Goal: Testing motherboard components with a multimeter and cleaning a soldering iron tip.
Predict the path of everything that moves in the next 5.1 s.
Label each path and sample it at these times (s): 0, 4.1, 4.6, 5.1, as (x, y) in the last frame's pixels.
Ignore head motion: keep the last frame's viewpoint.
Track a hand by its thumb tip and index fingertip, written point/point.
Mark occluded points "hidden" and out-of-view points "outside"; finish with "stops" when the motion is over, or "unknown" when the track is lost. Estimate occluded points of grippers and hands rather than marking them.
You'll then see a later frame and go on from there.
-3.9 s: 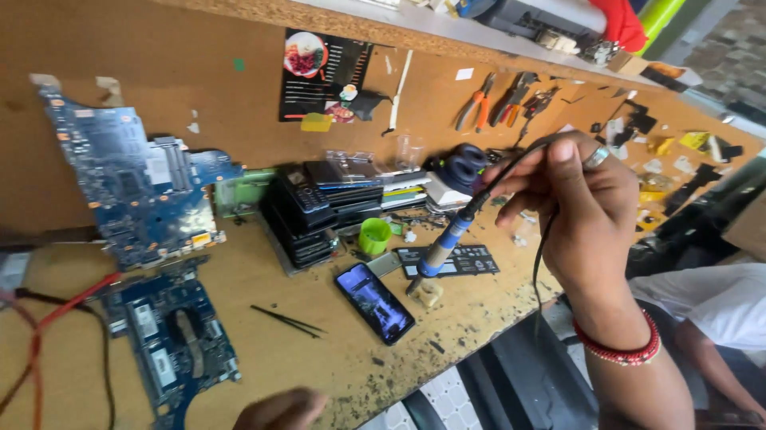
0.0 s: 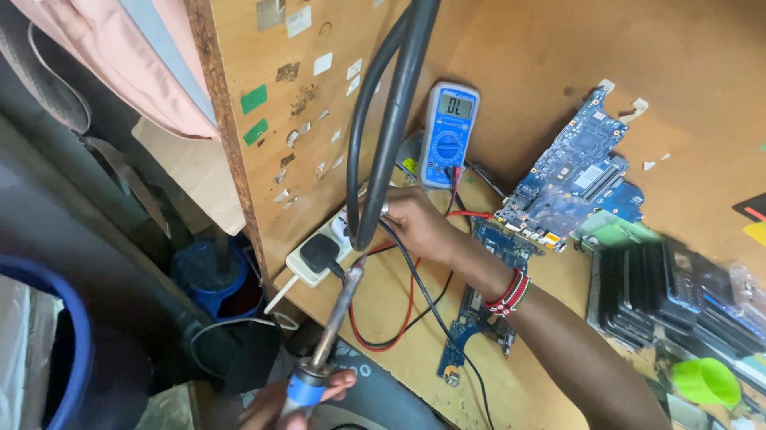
soldering iron with blue and grey handle: (314, 373) hidden hidden (484, 344)
right hand: (362, 220)/(346, 222) (698, 367)/(715, 365) (722, 356)/(736, 373) outside

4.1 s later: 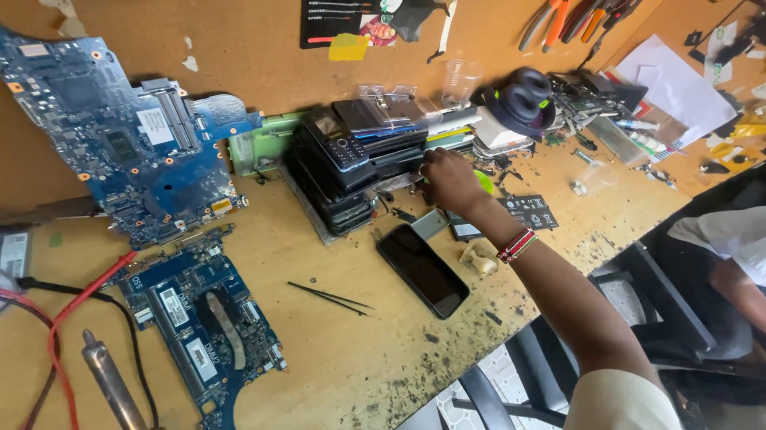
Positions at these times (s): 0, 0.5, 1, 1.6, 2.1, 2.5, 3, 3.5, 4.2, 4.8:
soldering iron with blue and grey handle: hidden hidden (272, 386) (285, 394) (297, 391) (318, 391) (300, 389) (297, 397) (294, 398) (320, 399)
flat white abrasive file: hidden hidden (439, 163) (337, 294) (378, 268) (338, 315) (367, 304) (368, 286) (341, 312) (340, 312)
right hand: (422, 190)/(427, 179) (422, 175)/(437, 178) (468, 180)/(452, 174) (393, 318)/(371, 297) (426, 295)/(403, 273) (398, 342)/(369, 315) (420, 327)/(399, 314) (409, 307)/(391, 291) (398, 322)/(379, 308) (398, 326)/(379, 311)

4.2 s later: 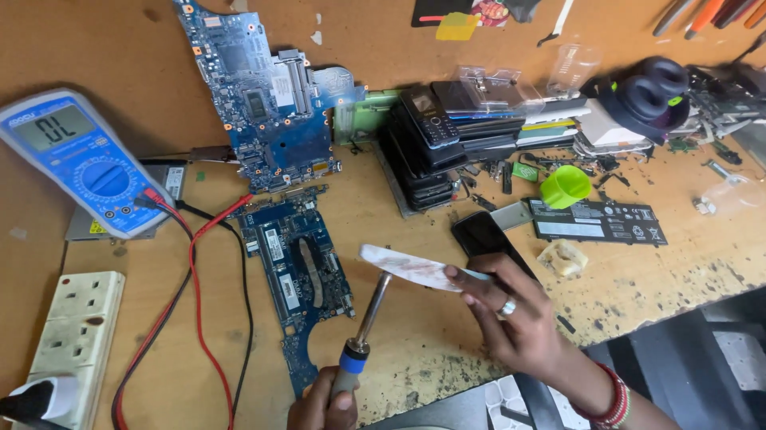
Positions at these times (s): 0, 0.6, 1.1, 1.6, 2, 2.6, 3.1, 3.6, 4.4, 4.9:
soldering iron with blue and grey handle: (358, 344) (380, 354) (361, 347) (354, 345) (358, 349) (348, 360) stops
flat white abrasive file: (416, 269) (417, 267) (447, 268) (452, 252) (413, 275) (459, 237) (430, 265) (404, 275) (412, 275) (449, 223)
left hand: (352, 382)/(357, 388) (375, 392)/(362, 374) (359, 383)/(357, 378) (347, 383)/(358, 389) (346, 383)/(359, 400) (335, 396)/(354, 406) (354, 398)/(361, 381) (349, 387)/(365, 389) (351, 392)/(369, 388) (350, 384)/(359, 398)
right hand: (468, 290)/(454, 272) (469, 292)/(454, 273) (497, 298)/(485, 273) (490, 281)/(481, 263) (457, 300)/(449, 280) (488, 267)/(490, 247) (471, 294)/(471, 272) (451, 297)/(447, 275) (461, 284)/(453, 273) (484, 226)/(477, 218)

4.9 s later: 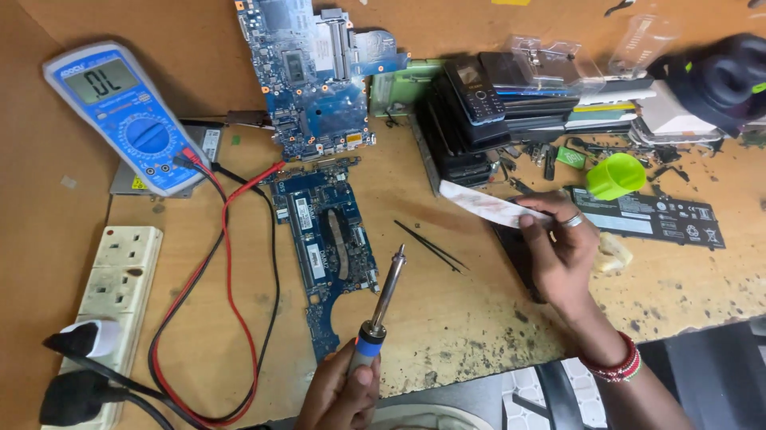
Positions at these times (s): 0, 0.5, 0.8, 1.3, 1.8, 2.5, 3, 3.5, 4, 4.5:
soldering iron with blue and grey handle: (372, 332) (381, 337) (371, 335) (364, 334) (375, 336) (368, 340) (374, 354) (386, 333) (388, 340) (398, 341)
flat white abrasive file: (490, 207) (417, 252) (495, 213) (427, 239) (438, 248) (451, 237) (433, 235) (458, 235) (471, 227) (445, 259)
left hand: (372, 361)/(379, 374) (379, 365)/(382, 381) (369, 363)/(382, 371) (362, 362)/(379, 361) (367, 361)/(383, 384) (358, 368)/(365, 395) (363, 376)/(365, 405) (377, 359)/(397, 367) (386, 368)/(393, 374) (400, 368)/(403, 365)
right hand: (527, 214)/(521, 204) (461, 243)/(461, 243) (531, 205)/(534, 207) (466, 230)/(468, 230) (479, 244)/(486, 238) (487, 230)/(491, 227) (466, 231)/(472, 231) (496, 234)/(497, 229) (510, 228)/(510, 227) (504, 242)/(497, 268)

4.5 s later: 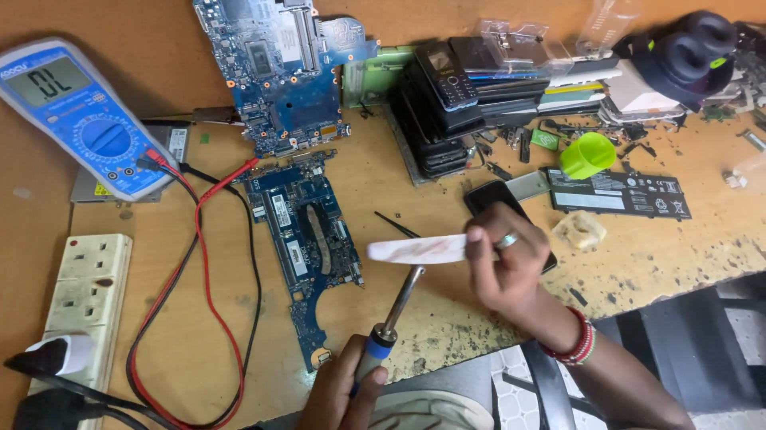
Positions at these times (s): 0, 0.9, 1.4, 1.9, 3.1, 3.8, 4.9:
soldering iron with blue and grey handle: (383, 334) (388, 341) (381, 335) (382, 338) (379, 340) (378, 335) (378, 350)
flat white abrasive file: (424, 250) (395, 268) (470, 225) (467, 212) (409, 270) (449, 212) (452, 189)
left hand: (387, 361)/(390, 358) (388, 367)/(389, 363) (386, 361)/(388, 359) (386, 363)/(391, 358) (377, 364)/(385, 378) (373, 360)/(380, 372) (372, 374)/(385, 376)
right hand: (479, 228)/(474, 255) (452, 239)/(453, 265) (516, 213)/(511, 246) (512, 201)/(510, 229) (461, 240)/(457, 265) (501, 194)/(493, 229) (501, 175)/(506, 207)

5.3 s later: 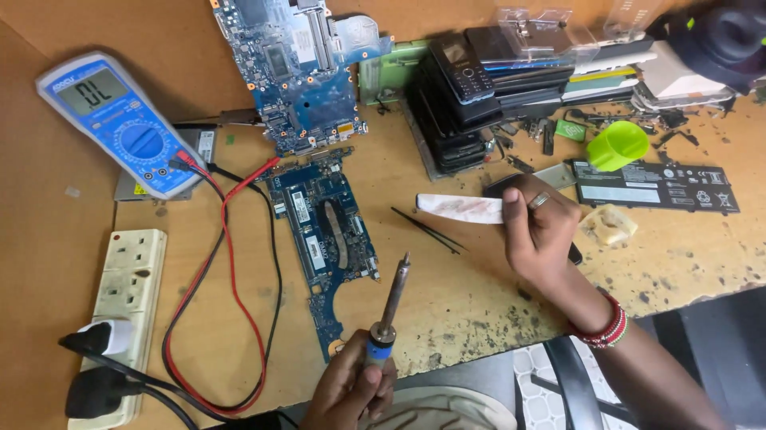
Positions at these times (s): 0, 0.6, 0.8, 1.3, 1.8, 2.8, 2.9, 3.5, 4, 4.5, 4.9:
soldering iron with blue and grey handle: (383, 333) (388, 337) (386, 332) (394, 337) (396, 335) (397, 336) (399, 335) (391, 336) (396, 344) (386, 348) (378, 347)
flat white abrasive file: (466, 208) (447, 191) (433, 248) (399, 286) (430, 228) (420, 289) (415, 272) (437, 243) (396, 321) (393, 288) (434, 225)
left hand: (379, 359)/(399, 341) (374, 356)/(396, 371) (376, 355)/(396, 363) (390, 359)/(400, 369) (396, 359)/(403, 346) (399, 359)/(404, 340) (399, 359)/(404, 345) (387, 360)/(400, 367) (385, 365)/(393, 383) (370, 368)/(402, 364) (373, 368)/(395, 362)
right hand: (515, 189)/(512, 230) (502, 178)/(494, 209) (501, 225)/(497, 260) (460, 259)/(470, 285) (490, 209)/(495, 238) (484, 258)/(491, 287) (475, 242)/(481, 274) (504, 217)/(510, 259) (461, 286)/(471, 313) (458, 253)/(462, 281) (494, 201)/(508, 246)

